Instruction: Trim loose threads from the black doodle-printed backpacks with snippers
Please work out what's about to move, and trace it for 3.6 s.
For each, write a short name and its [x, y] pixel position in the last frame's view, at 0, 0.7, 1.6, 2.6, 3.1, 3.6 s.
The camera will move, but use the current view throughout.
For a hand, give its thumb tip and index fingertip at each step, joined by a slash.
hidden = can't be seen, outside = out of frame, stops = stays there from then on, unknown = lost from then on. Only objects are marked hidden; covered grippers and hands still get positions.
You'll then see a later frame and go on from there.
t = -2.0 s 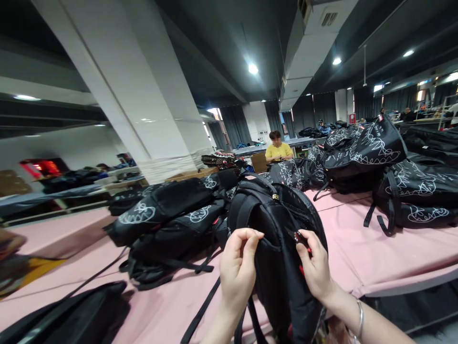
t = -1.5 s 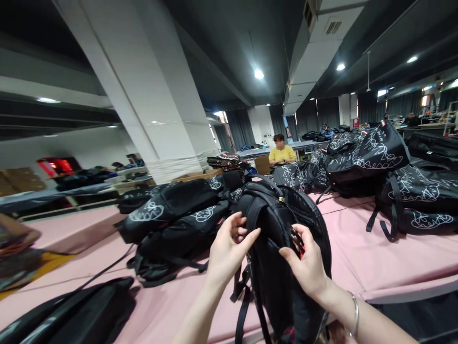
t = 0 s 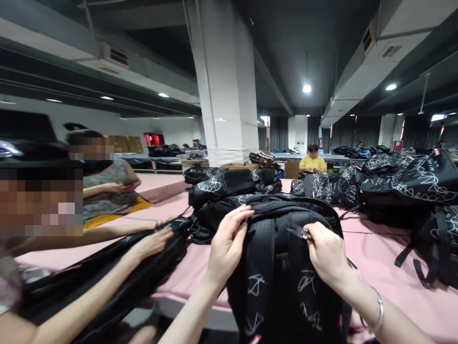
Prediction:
black doodle-printed backpack: [286, 272] [296, 269] [301, 257] [327, 243] stops
thread snippers with red tie: [302, 234] [285, 238] [337, 269] [356, 230] [349, 224] [342, 219]
left hand: [246, 224]/[252, 214] [256, 245]/[259, 220] [255, 243]/[255, 237] [309, 224]/[306, 209] [313, 210]/[314, 218] [313, 210]/[314, 220]
right hand: [313, 238]/[303, 235] [272, 242]/[286, 249] [336, 267]/[325, 250] [348, 234]/[350, 227] [340, 226]/[345, 225] [337, 223]/[343, 223]

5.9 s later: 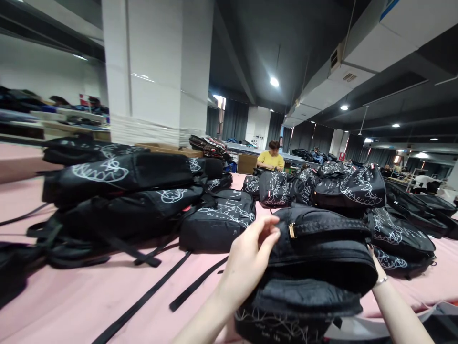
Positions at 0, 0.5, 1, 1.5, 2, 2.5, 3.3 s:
black doodle-printed backpack: [308, 272] [310, 278] [302, 276] [305, 287] [303, 288] [298, 284] [298, 287]
thread snippers with red tie: hidden hidden hidden [320, 211] [307, 209] [294, 207] [296, 213]
left hand: [278, 237]/[283, 230] [279, 230]/[278, 240] [274, 239]/[277, 239] [288, 227]/[290, 224] [275, 235]/[277, 241] [273, 226]/[278, 223] [282, 221]/[282, 229]

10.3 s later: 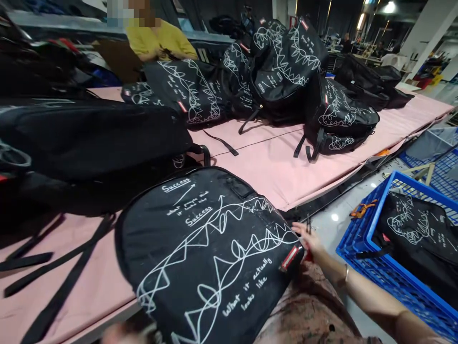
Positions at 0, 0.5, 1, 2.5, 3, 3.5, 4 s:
black doodle-printed backpack: [211, 253] [221, 244] [223, 239] [215, 251] [213, 250] [216, 251] [217, 254]
thread snippers with red tie: [308, 229] [311, 240] [315, 254] [296, 270] [314, 235] [309, 233] [295, 247]
right hand: [302, 227]/[297, 225] [316, 243]/[315, 248] [313, 256]/[315, 261] [296, 276]/[292, 274] [315, 236]/[312, 233] [309, 235]/[305, 234] [299, 249]/[292, 249]

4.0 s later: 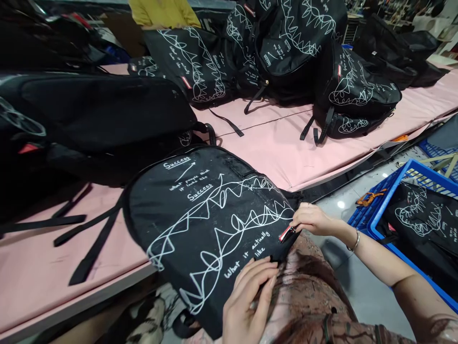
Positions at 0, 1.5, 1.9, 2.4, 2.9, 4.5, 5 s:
black doodle-printed backpack: [211, 229] [208, 230] [204, 232] [203, 235] [201, 235] [216, 247] [198, 242]
thread snippers with red tie: [292, 229] [304, 210] [303, 211] [303, 207] [301, 210] [300, 208] [281, 196]
left hand: [270, 284]/[277, 276] [271, 240]/[273, 242] [261, 246]/[264, 247] [249, 254]/[252, 253] [246, 255]/[248, 257] [224, 294]/[224, 283] unknown
right hand: [295, 231]/[289, 231] [303, 213]/[304, 213] [300, 217]/[301, 216] [301, 213]/[301, 212] [299, 217]/[300, 216] [303, 207]/[297, 208] unknown

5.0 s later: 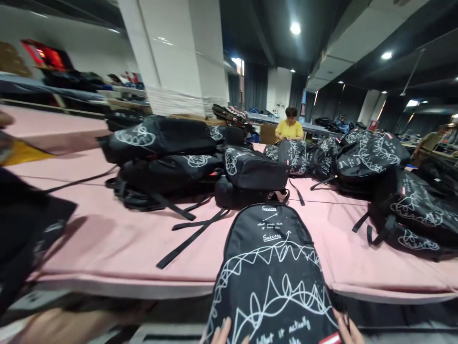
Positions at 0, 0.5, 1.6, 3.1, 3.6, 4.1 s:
black doodle-printed backpack: [272, 287] [264, 272] [265, 262] hidden [302, 253] [297, 283]
thread snippers with red tie: [338, 283] [324, 260] [313, 239] hidden [385, 289] outside

